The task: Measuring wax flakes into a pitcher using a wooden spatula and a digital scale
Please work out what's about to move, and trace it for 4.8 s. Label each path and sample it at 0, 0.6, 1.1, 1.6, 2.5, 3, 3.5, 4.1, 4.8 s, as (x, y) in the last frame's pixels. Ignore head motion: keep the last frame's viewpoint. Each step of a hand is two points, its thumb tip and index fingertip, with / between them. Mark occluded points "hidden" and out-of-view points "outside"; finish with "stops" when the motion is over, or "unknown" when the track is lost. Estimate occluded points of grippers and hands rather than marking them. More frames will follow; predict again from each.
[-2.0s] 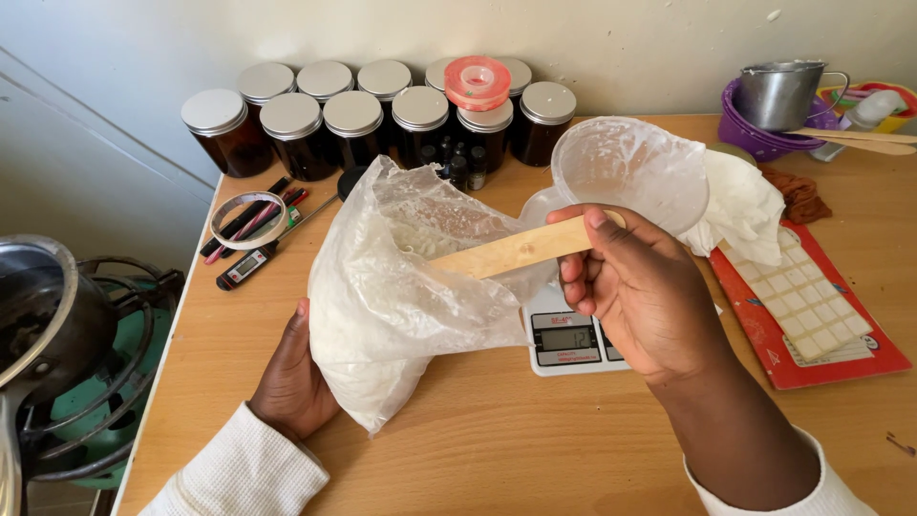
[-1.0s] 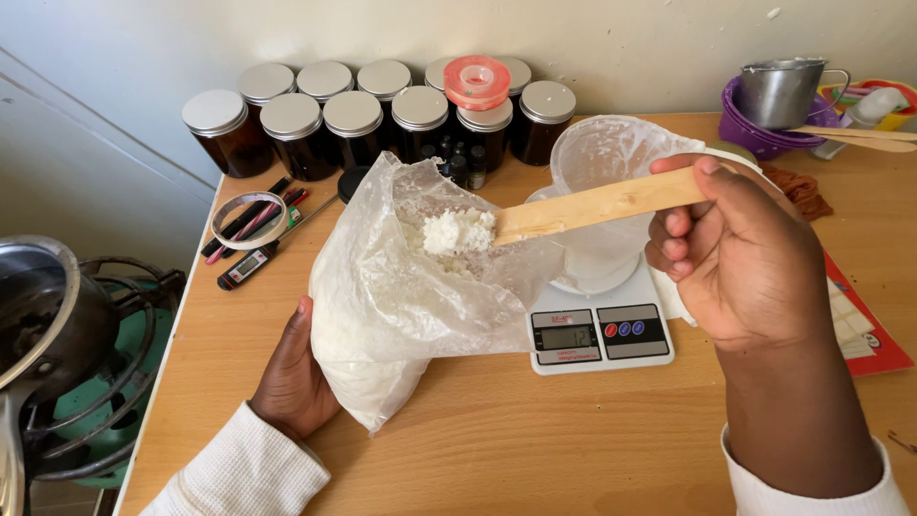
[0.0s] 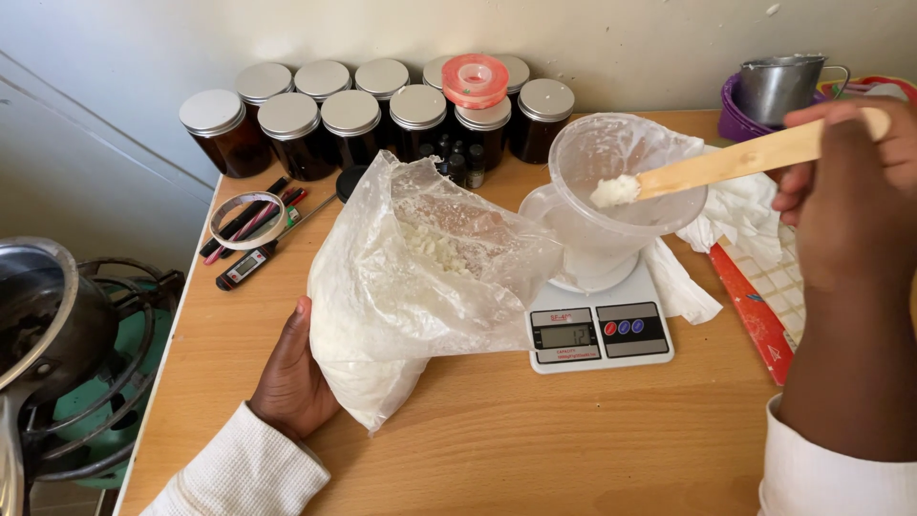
wooden spatula: (745, 158) (650, 183) (683, 178) (718, 152) (510, 253) (542, 229) (591, 212) (663, 181) (694, 171)
right hand: (840, 123)/(796, 122) (688, 174)/(666, 164) (738, 152)/(713, 155) (882, 130)/(831, 121) (587, 215)/(548, 222) (640, 188)/(605, 194) (699, 163)/(668, 174) (779, 145)/(738, 150) (764, 137)/(733, 142)

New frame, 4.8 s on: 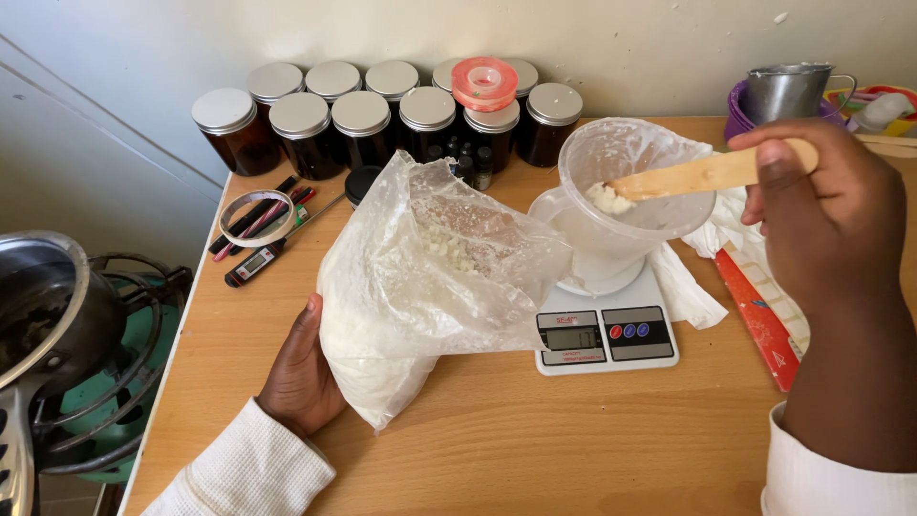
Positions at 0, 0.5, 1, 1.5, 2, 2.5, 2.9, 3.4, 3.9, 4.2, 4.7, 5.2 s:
wooden spatula: (702, 175) (704, 188) (666, 207) (586, 243) (531, 251) (518, 247) (574, 215) (601, 215) (659, 184) (780, 142) (692, 187) (751, 160)
left hand: (317, 299)/(365, 270) (318, 299)/(361, 270) (317, 298)/(363, 271) (315, 298)/(361, 271) (317, 298)/(363, 272) (318, 298)/(361, 272) (318, 293)/(361, 267) (322, 281)/(364, 258) (317, 295)/(364, 268) stops
right hand: (772, 141)/(742, 146) (766, 153)/(735, 158) (816, 174)/(762, 180) (683, 206)/(648, 213) (613, 207)/(571, 222) (618, 206)/(580, 210) (681, 176)/(645, 183) (717, 166)/(691, 176) (783, 151)/(746, 153) (916, 150)/(885, 121) (742, 157)/(719, 158) (869, 124)/(817, 137)

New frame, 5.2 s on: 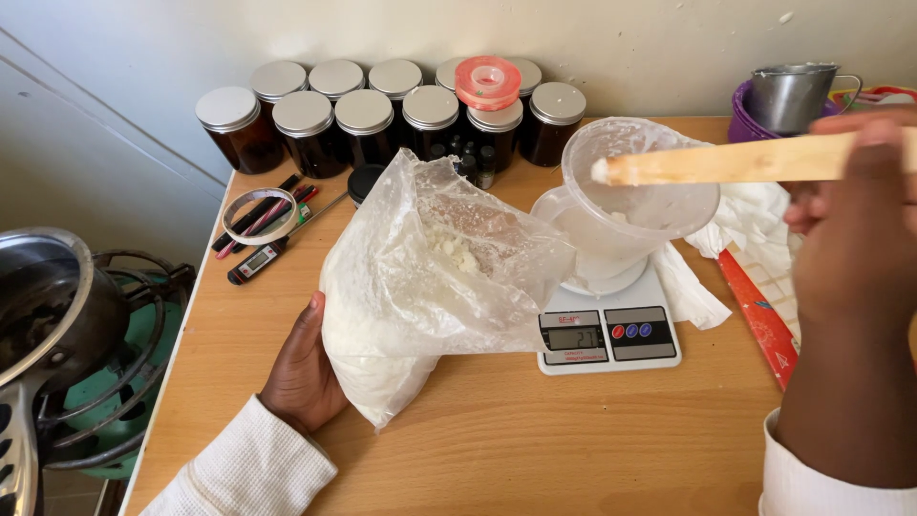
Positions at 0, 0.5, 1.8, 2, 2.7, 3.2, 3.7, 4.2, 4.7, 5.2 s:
wooden spatula: (757, 161) (590, 237) (582, 218) (606, 210) (775, 144) (717, 180) (763, 154) (773, 153) (618, 219) (562, 239)
right hand: (876, 125)/(823, 138) (679, 193)/(647, 204) (692, 177)/(659, 184) (725, 166)/(692, 179) outside/(895, 124) (791, 151)/(761, 151) (862, 125)/(818, 134) (905, 129)/(849, 133) (740, 186)/(692, 193) (644, 204)/(608, 213)

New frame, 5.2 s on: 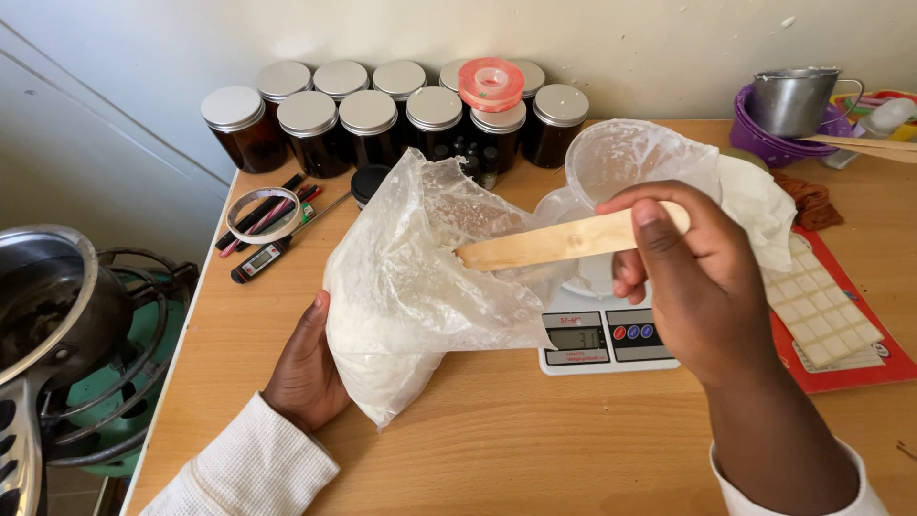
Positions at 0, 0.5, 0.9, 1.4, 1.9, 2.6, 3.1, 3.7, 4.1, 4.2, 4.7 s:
wooden spatula: (566, 239) (525, 255) (533, 235) (606, 203) (654, 181) (696, 183) (680, 189) (745, 166) (743, 165) (680, 189) (537, 259)
right hand: (648, 205)/(611, 213) (597, 220)/(556, 229) (638, 201)/(596, 203) (727, 167)/(689, 175) (778, 156)/(738, 159) (759, 154)/(727, 159) (730, 166)/(702, 167) (849, 141)/(810, 150) (912, 162)/(860, 156) (848, 163)/(795, 170) (606, 217)/(562, 232)

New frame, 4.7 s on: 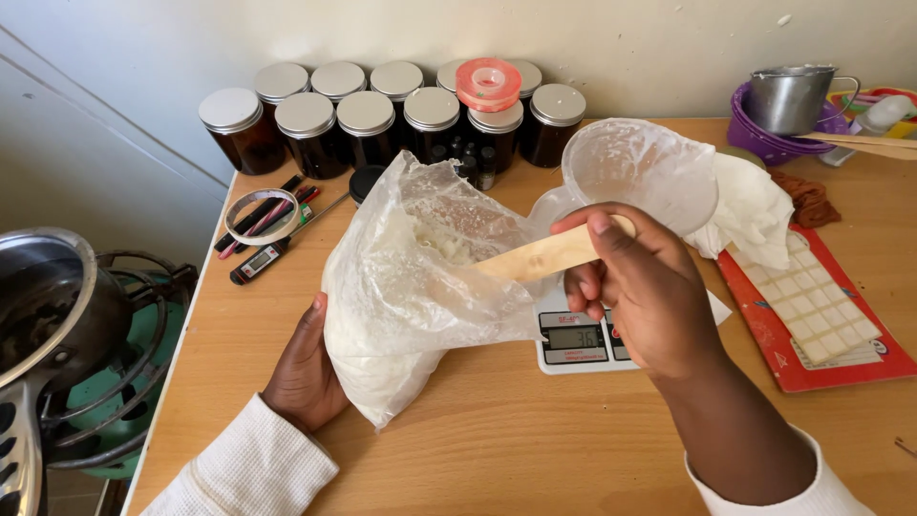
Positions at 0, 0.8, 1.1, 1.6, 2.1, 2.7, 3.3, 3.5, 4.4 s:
wooden spatula: (533, 259) (528, 242) (575, 218) (641, 189) (762, 169) (722, 180) (714, 177) (566, 251) (526, 263)
right hand: (602, 217)/(558, 233) (629, 204)/(587, 209) (686, 176)/(647, 186) (762, 156)/(723, 162) (856, 139)/(816, 138) (778, 152)/(745, 153) (889, 155)/(827, 152) (659, 245)/(612, 232) (589, 227)/(546, 239)

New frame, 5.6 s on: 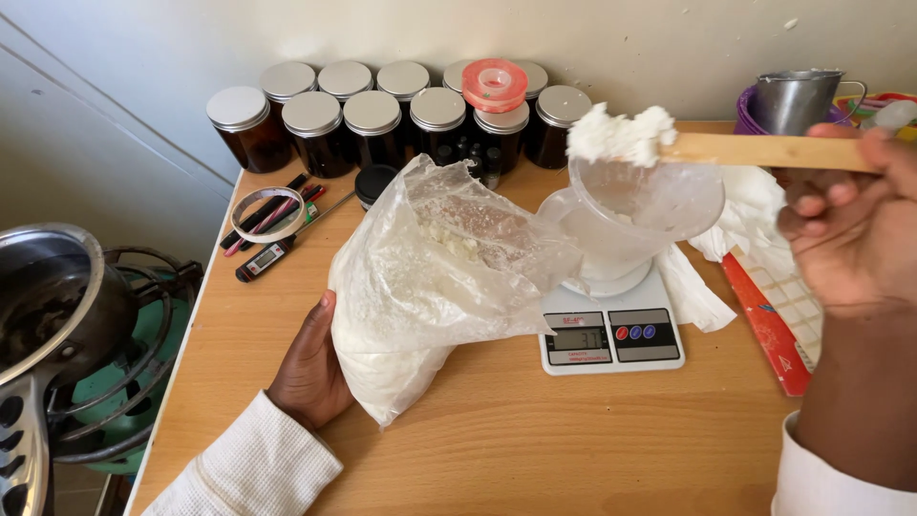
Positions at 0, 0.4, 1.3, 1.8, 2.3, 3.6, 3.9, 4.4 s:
wooden spatula: (745, 151) (714, 171) (757, 146) (554, 255) (544, 255) (621, 205) (743, 156) (712, 184)
right hand: (869, 139)/(822, 137) (789, 145)/(751, 149) outside/(886, 128) (625, 249)/(582, 235) (622, 217)/(572, 230) (744, 164)/(694, 174) (874, 150)/(826, 138) (774, 154)/(739, 157)

